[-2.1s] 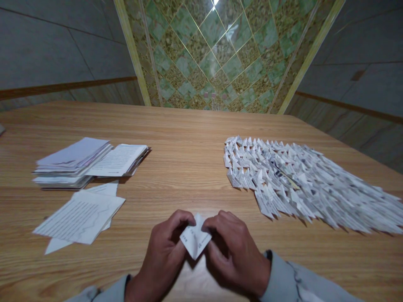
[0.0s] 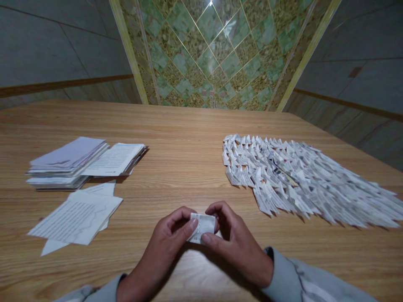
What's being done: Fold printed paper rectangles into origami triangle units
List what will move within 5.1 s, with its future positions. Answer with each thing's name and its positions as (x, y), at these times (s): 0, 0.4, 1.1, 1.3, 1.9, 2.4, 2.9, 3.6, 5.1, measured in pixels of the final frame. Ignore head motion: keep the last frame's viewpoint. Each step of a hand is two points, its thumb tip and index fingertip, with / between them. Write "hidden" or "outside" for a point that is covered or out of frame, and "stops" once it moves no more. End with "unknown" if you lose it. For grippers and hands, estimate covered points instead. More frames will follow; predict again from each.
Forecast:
small folded printed paper: (203, 227) (208, 219) (208, 218) (210, 219) (211, 221) (213, 219) (211, 225) (211, 221) (206, 230)
left hand: (201, 221)/(200, 228) (197, 226)/(195, 224) (197, 221)/(194, 231) (199, 229)/(200, 240) (202, 244)/(209, 248) (203, 235)/(200, 237) (200, 245)/(208, 252) (203, 230)/(197, 237) (198, 223)/(193, 224)
right hand: (202, 236)/(205, 219) (209, 223)/(210, 218) (208, 225)/(208, 213) (206, 227)/(205, 211) (206, 230)/(212, 226) (205, 225)/(211, 223) (201, 232)/(213, 230) (202, 228)/(208, 225) (214, 228)/(211, 236)

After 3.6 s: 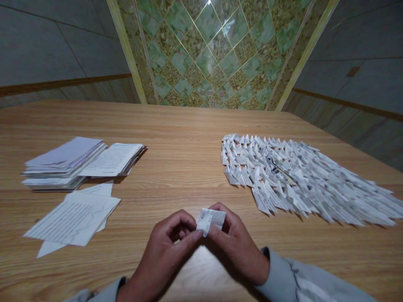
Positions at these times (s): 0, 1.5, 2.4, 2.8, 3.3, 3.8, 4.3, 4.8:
small folded printed paper: (210, 221) (205, 230) (201, 237) (199, 235) (200, 235) (201, 237) (203, 239) (206, 243)
left hand: (201, 230)/(196, 237) (196, 223)/(192, 224) (201, 225)/(195, 223) (199, 226)/(195, 222) (200, 222)/(198, 217) (201, 229)/(200, 218) (205, 233)/(203, 245) (205, 235)/(200, 253)
right hand: (200, 228)/(207, 225) (213, 228)/(209, 236) (205, 226)/(207, 228) (205, 229)/(208, 235) (206, 225)/(209, 233) (203, 228)/(204, 223) (203, 227)/(205, 234) (206, 223)/(208, 238)

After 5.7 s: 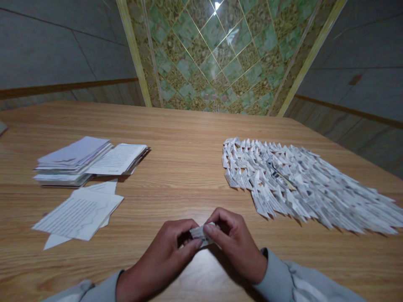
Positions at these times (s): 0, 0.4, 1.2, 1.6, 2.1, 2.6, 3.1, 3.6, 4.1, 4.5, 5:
small folded printed paper: (203, 234) (206, 230) (208, 230) (203, 224) (207, 231) (208, 232) (209, 233) (208, 231) (209, 230) (207, 232) (208, 234)
left hand: (205, 241)/(197, 253) (205, 239)/(199, 252) (210, 240)/(209, 252) (201, 231)/(201, 239) (203, 240)/(204, 238) (200, 230)/(201, 237) (199, 228)/(199, 234) (202, 226)/(196, 231) (200, 226)/(195, 231) (201, 226)/(201, 224) (203, 229)/(202, 233)
right hand: (204, 226)/(208, 234) (209, 217)/(215, 226) (210, 215)/(216, 224) (208, 222)/(212, 227) (209, 239)/(213, 240) (213, 236)/(213, 236) (213, 226)/(214, 230) (216, 226)/(211, 223) (214, 225)/(212, 222) (211, 228)/(213, 223) (210, 229)/(211, 226)

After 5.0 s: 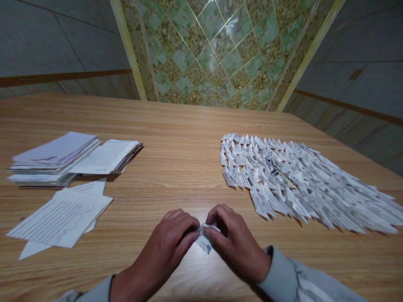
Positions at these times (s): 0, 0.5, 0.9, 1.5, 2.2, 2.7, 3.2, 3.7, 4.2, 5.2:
small folded printed paper: (204, 237) (204, 239) (202, 234) (202, 231) (208, 235) (203, 254) (201, 235) (203, 239) (200, 234) (202, 230)
left hand: (198, 232)/(198, 235) (200, 235)/(201, 243) (197, 231)/(199, 240) (197, 227)/(195, 241) (201, 235)/(197, 252) (205, 251)/(194, 262) (201, 238)/(196, 244) (193, 235)/(198, 241) (197, 240)/(193, 244) (195, 233)/(189, 240)
right hand: (206, 231)/(208, 228) (204, 232)/(206, 230) (209, 230)/(213, 235) (211, 227)/(210, 221) (213, 221)/(220, 237) (204, 236)/(214, 253) (202, 240)/(208, 243) (206, 239)/(205, 243) (202, 236)/(207, 242) (209, 230)/(215, 235)

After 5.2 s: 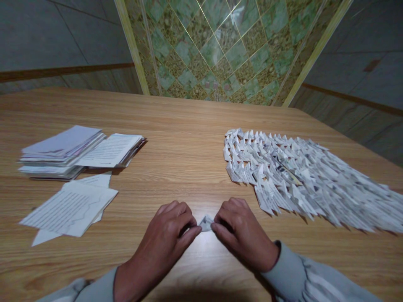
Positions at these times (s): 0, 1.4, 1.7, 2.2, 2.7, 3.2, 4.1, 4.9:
small folded printed paper: (206, 224) (206, 226) (206, 228) (208, 222) (207, 225) (207, 232) (209, 236) (203, 225)
left hand: (199, 227)/(192, 233) (205, 227)/(202, 233) (205, 230)/(203, 237) (197, 225)/(202, 226) (201, 223)/(203, 228) (202, 229)/(200, 238) (206, 229)/(202, 229) (204, 225)/(201, 219)
right hand: (213, 224)/(218, 229) (204, 226)/(210, 230) (204, 231)/(209, 233) (210, 224)/(210, 220) (214, 221)/(216, 225) (208, 231)/(214, 237) (212, 226)/(208, 238) (205, 233)/(198, 223)

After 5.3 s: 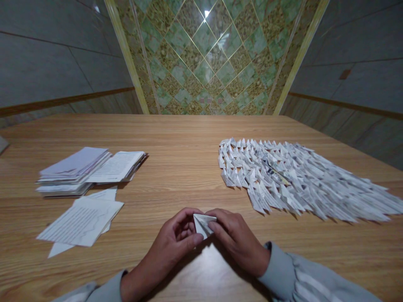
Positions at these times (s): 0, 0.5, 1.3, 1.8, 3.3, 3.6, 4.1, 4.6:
small folded printed paper: (203, 226) (200, 234) (197, 240) (195, 234) (205, 231) (206, 229) (206, 228) (206, 224)
left hand: (205, 235)/(204, 220) (197, 231)/(198, 231) (196, 233)/(197, 240) (202, 235)/(197, 245) (205, 233)/(205, 228) (208, 238)/(206, 228) (208, 236)/(205, 228) (203, 234)/(206, 222)
right hand: (208, 224)/(201, 227) (205, 233)/(205, 232) (205, 235)/(203, 218) (204, 235)/(200, 231) (209, 228)/(209, 223) (209, 230)/(206, 225) (207, 226)/(205, 221) (211, 231)/(205, 219)

